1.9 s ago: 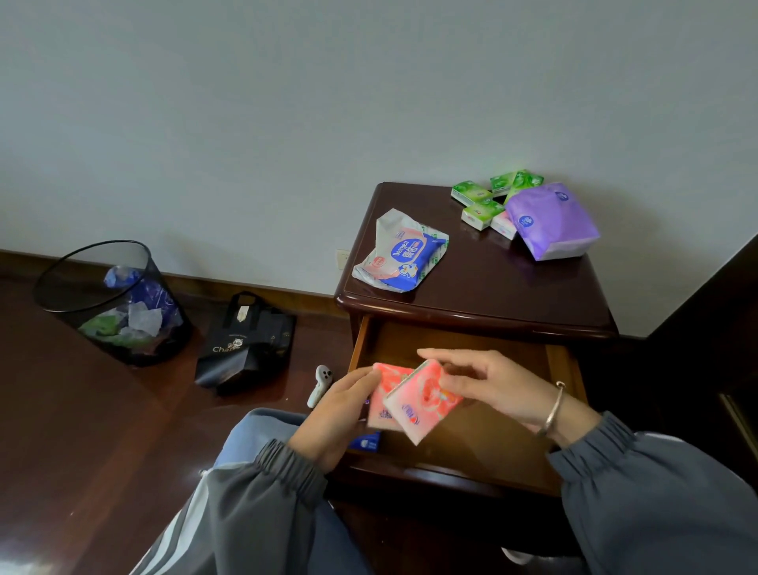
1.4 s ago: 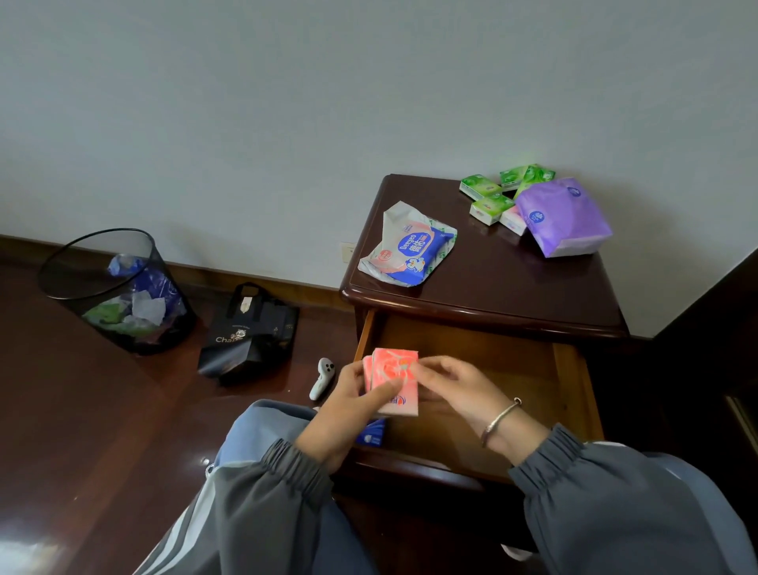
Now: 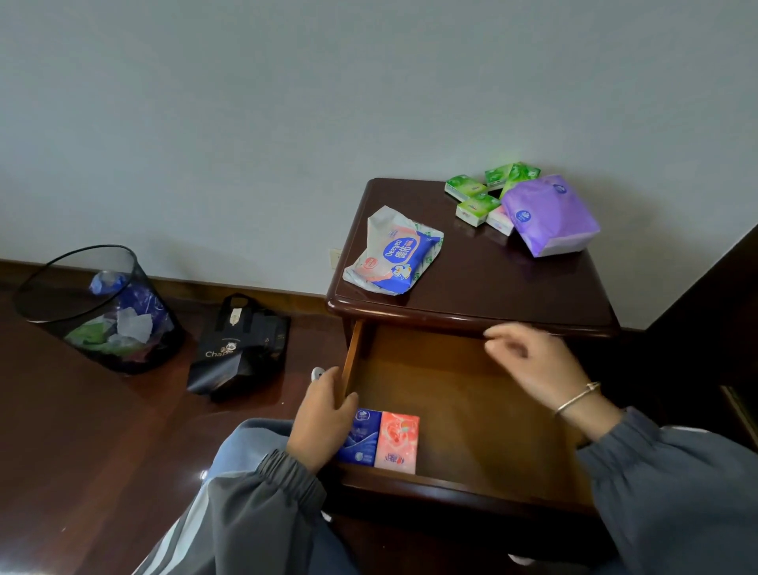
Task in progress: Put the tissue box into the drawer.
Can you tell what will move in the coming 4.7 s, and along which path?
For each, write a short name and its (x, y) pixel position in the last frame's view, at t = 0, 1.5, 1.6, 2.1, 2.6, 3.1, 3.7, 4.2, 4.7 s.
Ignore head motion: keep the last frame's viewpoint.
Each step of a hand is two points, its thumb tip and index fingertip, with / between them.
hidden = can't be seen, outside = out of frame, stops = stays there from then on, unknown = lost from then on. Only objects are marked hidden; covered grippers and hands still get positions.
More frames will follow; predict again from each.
pink pocket tissue packs: (500, 219) (514, 221) (509, 230) (500, 233) (500, 233) (500, 233) (500, 233) (500, 233) (550, 200)
green pocket tissue packs: (471, 198) (471, 198) (471, 198) (474, 197) (466, 196) (465, 199) (399, 221) stops
large purple tissue pack: (550, 215) (572, 224) (570, 224) (566, 227) (564, 228) (565, 229) (471, 146) (442, 190) (442, 190)
left hand: (354, 389)/(337, 361) (523, 236)/(515, 217) (517, 233)/(506, 222) (466, 197)/(480, 182) (483, 192)/(457, 179) (465, 219)/(446, 196) (414, 233)/(389, 219) stops
right hand: (487, 345)/(482, 336) (551, 264)/(581, 259) (550, 264)/(580, 258) (545, 271)/(579, 258) (546, 267)/(578, 254) (546, 265)/(576, 252) (470, 169)/(495, 154) (556, 194)/(575, 178) (549, 226)/(567, 223)

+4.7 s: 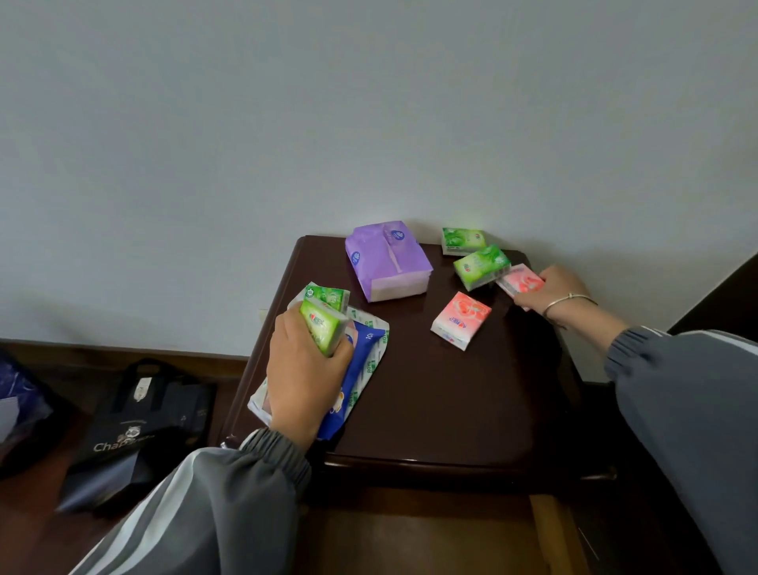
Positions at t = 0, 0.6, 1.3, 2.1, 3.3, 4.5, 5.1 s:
pink pocket tissue packs: (519, 282) (468, 314) (486, 337) outside outside outside outside
green pocket tissue packs: (324, 315) (322, 316) (322, 318) outside outside outside outside
left hand: (345, 333)/(309, 308) (345, 333)/(306, 305) (346, 334)/(307, 297) outside outside outside outside
right hand: (516, 304)/(536, 300) (502, 306)/(464, 283) (478, 359)/(483, 314) outside/(412, 562) outside outside outside

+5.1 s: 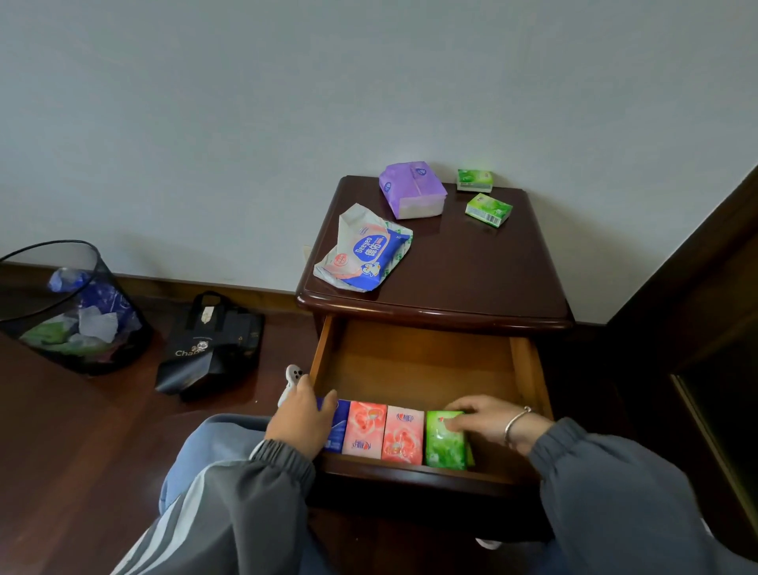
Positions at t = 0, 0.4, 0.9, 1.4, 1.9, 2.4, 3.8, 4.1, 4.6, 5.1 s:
green pocket tissue packs: (481, 194) (481, 194) (481, 194) (481, 194) (481, 194) (485, 187) (343, 228) (375, 244) (328, 240) (339, 244)
blue and white wet wipes pack: (364, 249) (364, 249) (364, 249) (364, 249) (364, 249) (364, 249) (364, 249) (390, 251) stops
left hand: (331, 390)/(307, 381) (332, 391)/(312, 384) (328, 394)/(314, 383) (386, 242)/(385, 221) (473, 183)/(479, 162) (481, 197)/(465, 179) (361, 249)/(336, 240) (396, 258)/(368, 255) (355, 246)/(329, 250) (362, 251)/(334, 251)
right hand: (444, 424)/(441, 413) (439, 444)/(436, 408) (463, 387)/(465, 365) (490, 262)/(508, 247) (494, 255)/(516, 236) (496, 253)/(514, 236) (491, 257)/(513, 241) (497, 257)/(514, 245) (418, 223)/(427, 219) (421, 203)/(419, 197)

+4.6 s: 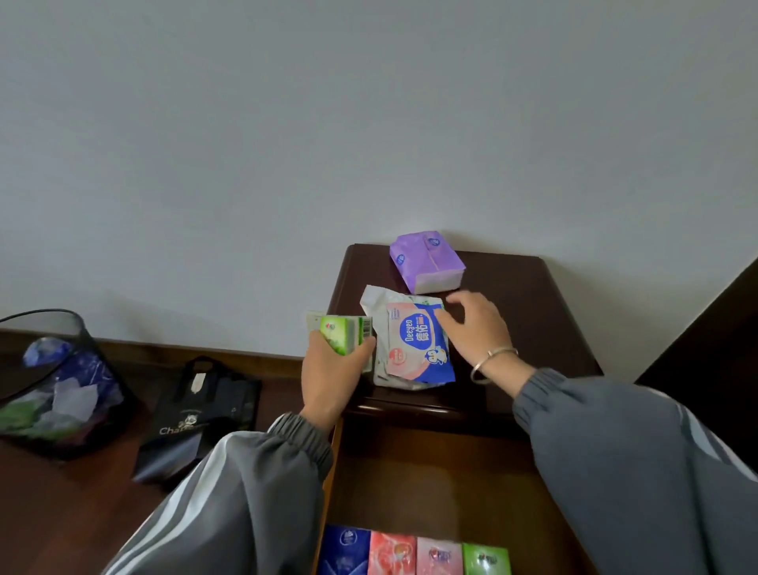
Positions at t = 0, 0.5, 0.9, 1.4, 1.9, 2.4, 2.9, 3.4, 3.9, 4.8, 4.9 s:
green pocket tissue packs: (342, 333) (353, 336) (353, 337) (383, 445) (391, 535) (393, 541) (391, 525) (394, 479) hidden hidden hidden
large purple tissue pack: (426, 261) (424, 259) (507, 219) (635, 536) (584, 572) outside outside stops
left hand: (372, 336)/(341, 340) (379, 342)/(347, 341) (378, 342)/(346, 339) (397, 432)/(370, 409) (407, 519)/(375, 502) (406, 524)/(370, 514) (398, 508)/(360, 500) (394, 484)/(349, 452) (406, 484)/(404, 456) (384, 463)/(374, 450) (398, 464)/(385, 454)
right hand: (440, 307)/(448, 300) (437, 277)/(434, 270) (534, 250)/(540, 247) (665, 564)/(670, 556) outside/(545, 568) outside/(518, 562) (574, 497)/(602, 452) (579, 516)/(591, 449) (578, 516)/(594, 449) (576, 490)/(590, 449) (576, 490)/(589, 449)

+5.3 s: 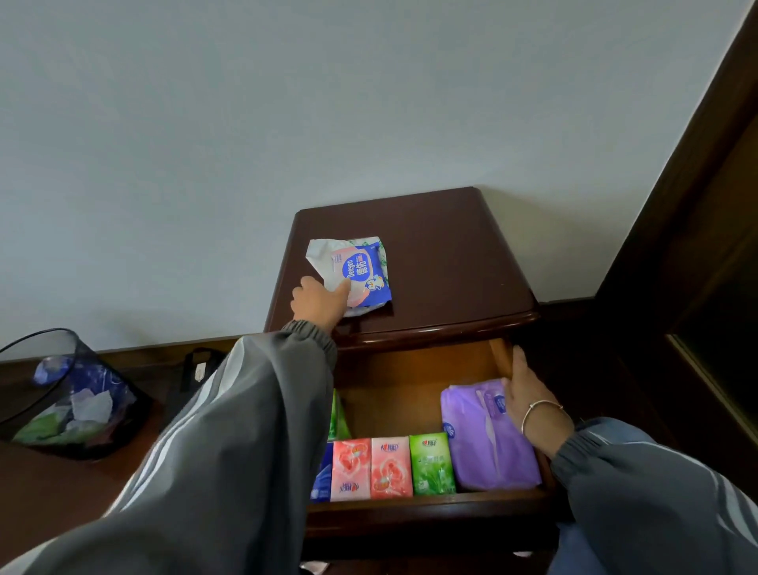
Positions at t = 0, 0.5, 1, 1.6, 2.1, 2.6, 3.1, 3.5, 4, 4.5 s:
blue and white wet wipes pack: (353, 274) (353, 267) (355, 399) (384, 393) (384, 385) (379, 392) (379, 392) hidden hidden hidden
upper wooden drawer: (409, 424) (409, 424) (409, 424) (409, 424) (409, 424) (408, 429) (406, 408) (406, 359) stops
left hand: (347, 280)/(315, 284) (367, 285)/(348, 279) (337, 415)/(350, 415) (383, 404)/(372, 398) (425, 424)/(428, 405) (392, 501)/(392, 421) (349, 507)/(347, 412) (344, 374)/(338, 322) (359, 407)/(347, 349) outside/(375, 483)
right hand: (506, 381)/(518, 345) (504, 384)/(516, 344) (506, 385)/(517, 346) (505, 386)/(517, 346) (505, 379)/(516, 345) (485, 394)/(508, 351) (496, 502)/(478, 391) (460, 352)/(468, 300) (450, 386)/(459, 324) (477, 572)/(426, 469)

